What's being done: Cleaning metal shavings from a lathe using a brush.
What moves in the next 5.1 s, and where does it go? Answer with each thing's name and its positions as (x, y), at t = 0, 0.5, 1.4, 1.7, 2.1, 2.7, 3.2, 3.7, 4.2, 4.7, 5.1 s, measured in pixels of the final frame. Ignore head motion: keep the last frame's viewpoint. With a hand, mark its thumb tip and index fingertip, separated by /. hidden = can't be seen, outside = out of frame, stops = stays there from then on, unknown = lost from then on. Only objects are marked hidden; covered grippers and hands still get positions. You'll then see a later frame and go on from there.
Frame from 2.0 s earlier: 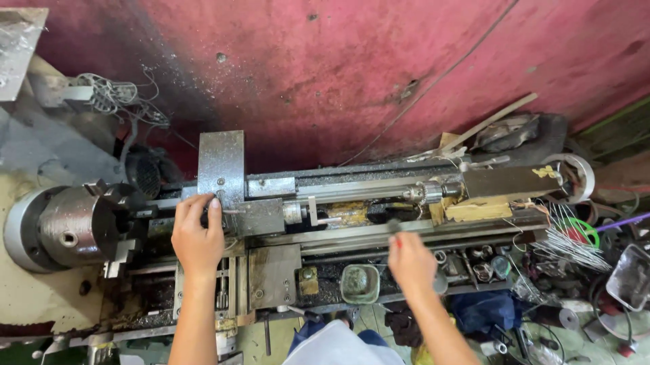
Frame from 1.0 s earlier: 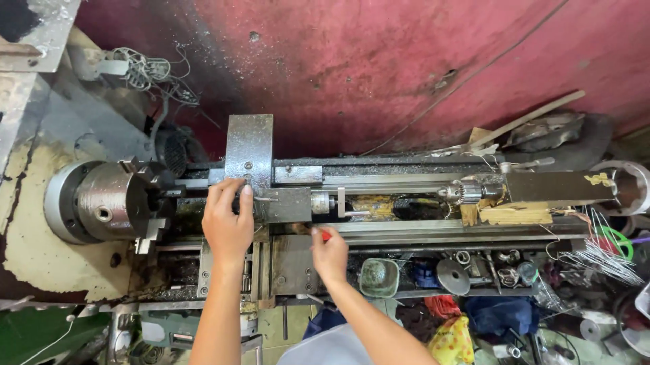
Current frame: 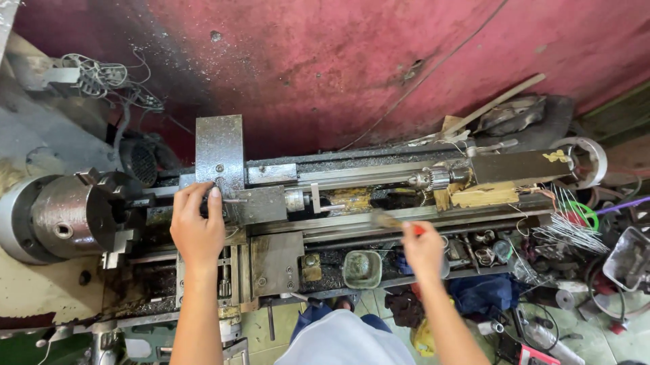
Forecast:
small red-handled brush: (400, 226) (436, 224) (451, 248) (466, 248) (350, 261) (409, 259) (362, 213) (435, 203) (352, 195) (325, 164) (396, 148)
right hand: (406, 224)/(407, 226) (432, 226)/(438, 225) (459, 253)/(460, 249) (465, 256)/(471, 251) (356, 274)/(352, 262) (416, 263)/(414, 259) (367, 220)/(365, 211) (431, 204)/(432, 201) (352, 197)/(350, 195) (326, 158)/(327, 161) (400, 141)/(406, 142)

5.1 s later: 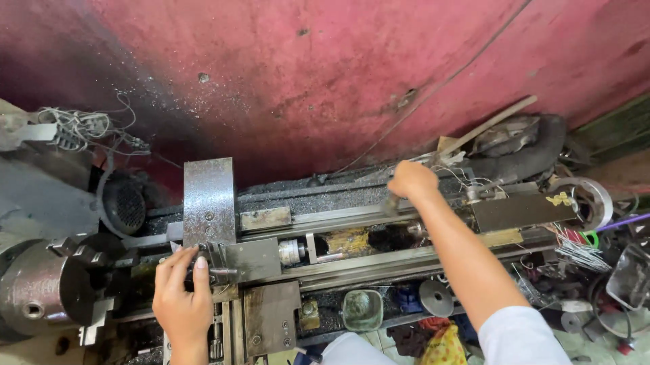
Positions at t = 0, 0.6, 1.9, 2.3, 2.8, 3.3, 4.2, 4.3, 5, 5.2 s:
small red-handled brush: (393, 193) (394, 196) (260, 203) (228, 213) (226, 159) (207, 179) (208, 163) (209, 149) (180, 229) (196, 209)
right hand: (397, 186)/(403, 185) (391, 189)/(400, 186) (259, 200)/(266, 199) (221, 214)/(230, 214) (221, 152)/(231, 153) (206, 184)/(205, 178) (205, 153)/(213, 156) (206, 142)/(214, 144) (173, 231)/(182, 228) (192, 202)/(200, 205)

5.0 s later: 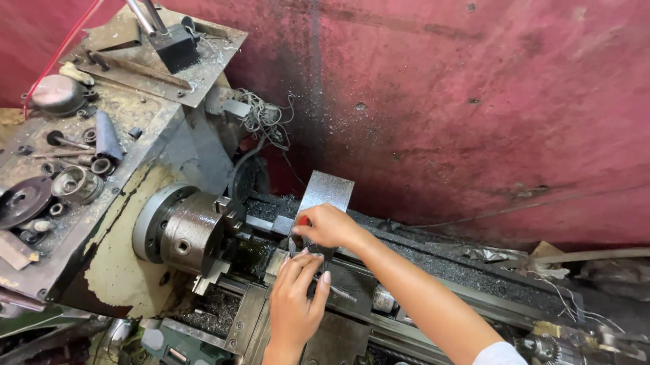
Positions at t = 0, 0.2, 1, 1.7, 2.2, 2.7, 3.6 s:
small red-handled brush: (300, 230) (315, 217) (384, 177) (346, 255) (375, 259) (353, 341) (374, 314)
right hand: (295, 229)/(300, 230) (316, 210)/(319, 215) (387, 175)/(389, 178) (347, 261)/(347, 256) (378, 267)/(376, 259) (364, 364)/(364, 353) (372, 328)/(373, 320)

